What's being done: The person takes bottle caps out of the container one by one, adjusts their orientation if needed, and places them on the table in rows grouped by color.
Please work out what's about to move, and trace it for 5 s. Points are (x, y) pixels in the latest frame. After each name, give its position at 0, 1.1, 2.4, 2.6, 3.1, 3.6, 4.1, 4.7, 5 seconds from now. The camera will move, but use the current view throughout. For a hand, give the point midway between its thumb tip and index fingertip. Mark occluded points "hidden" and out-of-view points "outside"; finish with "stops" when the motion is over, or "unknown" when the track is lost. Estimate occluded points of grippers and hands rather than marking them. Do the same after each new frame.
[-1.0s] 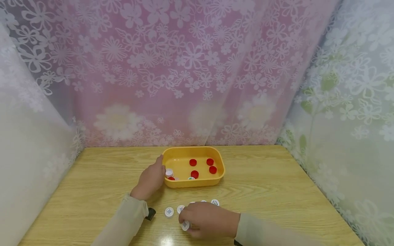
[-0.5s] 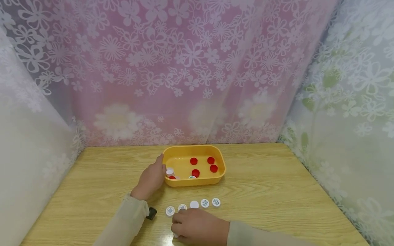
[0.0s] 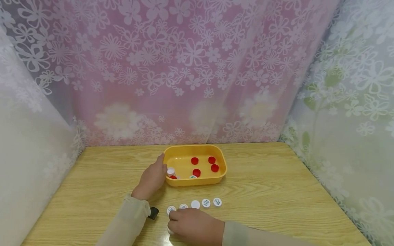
white bottle cap with red print: (171, 170) (171, 170) (176, 166) (177, 163) (187, 161) (198, 174) (191, 223) (186, 224) (184, 224)
right hand: (179, 232) (184, 166) (180, 168) (180, 167) (188, 163) (200, 176) (196, 223) (193, 227) (191, 225)

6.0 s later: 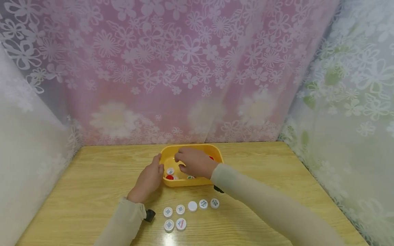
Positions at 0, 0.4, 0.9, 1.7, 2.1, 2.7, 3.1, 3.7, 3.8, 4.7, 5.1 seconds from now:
white bottle cap with QR code: (171, 172) (171, 172) (170, 171) (176, 166) (179, 164) (194, 194) (199, 213) (192, 223) stops
left hand: (166, 160) (166, 159) (166, 158) (167, 157) (167, 159) (175, 169) (174, 166) stops
right hand: (183, 166) (175, 172) (178, 171) (178, 171) (180, 166) (197, 196) (204, 211) (197, 220) (197, 221) (186, 172) (196, 176)

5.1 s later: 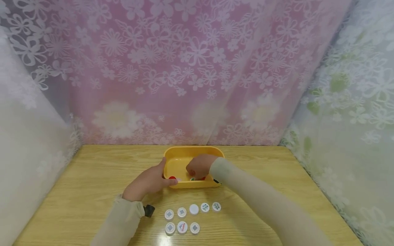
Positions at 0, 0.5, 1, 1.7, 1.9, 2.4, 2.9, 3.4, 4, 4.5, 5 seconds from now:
white bottle cap with green logo: (193, 179) (190, 179) (188, 177) (188, 177) (188, 177) (192, 161) (212, 219) (209, 222) stops
right hand: (199, 178) (194, 178) (191, 178) (192, 178) (192, 177) (196, 166) (216, 220) (215, 227) (214, 228) (214, 206) (188, 184)

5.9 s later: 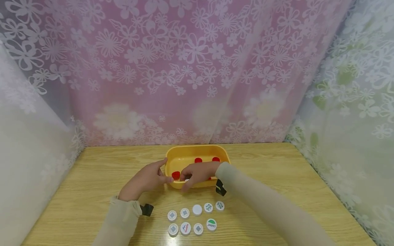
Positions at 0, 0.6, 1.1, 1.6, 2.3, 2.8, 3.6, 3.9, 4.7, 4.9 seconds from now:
white bottle cap with QR code: (187, 180) (192, 178) (192, 169) (192, 163) (223, 223) stops
right hand: (188, 187) (196, 179) (196, 172) (195, 166) (228, 225) (227, 225) (217, 161) (222, 159) (209, 175) (212, 177)

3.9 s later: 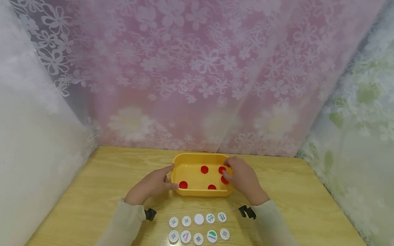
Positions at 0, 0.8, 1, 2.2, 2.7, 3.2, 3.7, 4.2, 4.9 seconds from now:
red bottle cap: (212, 187) (212, 187) (213, 185) (216, 177) (183, 245) outside outside outside outside
right hand: (228, 169) (214, 184) (217, 186) (217, 181) (183, 245) outside outside (206, 191) (230, 173)

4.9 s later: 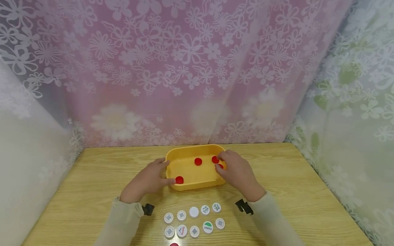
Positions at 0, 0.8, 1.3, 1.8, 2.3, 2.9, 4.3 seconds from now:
red bottle cap: (220, 167) hidden hidden hidden hidden (194, 183) outside
right hand: (221, 164) (213, 169) (219, 167) unknown

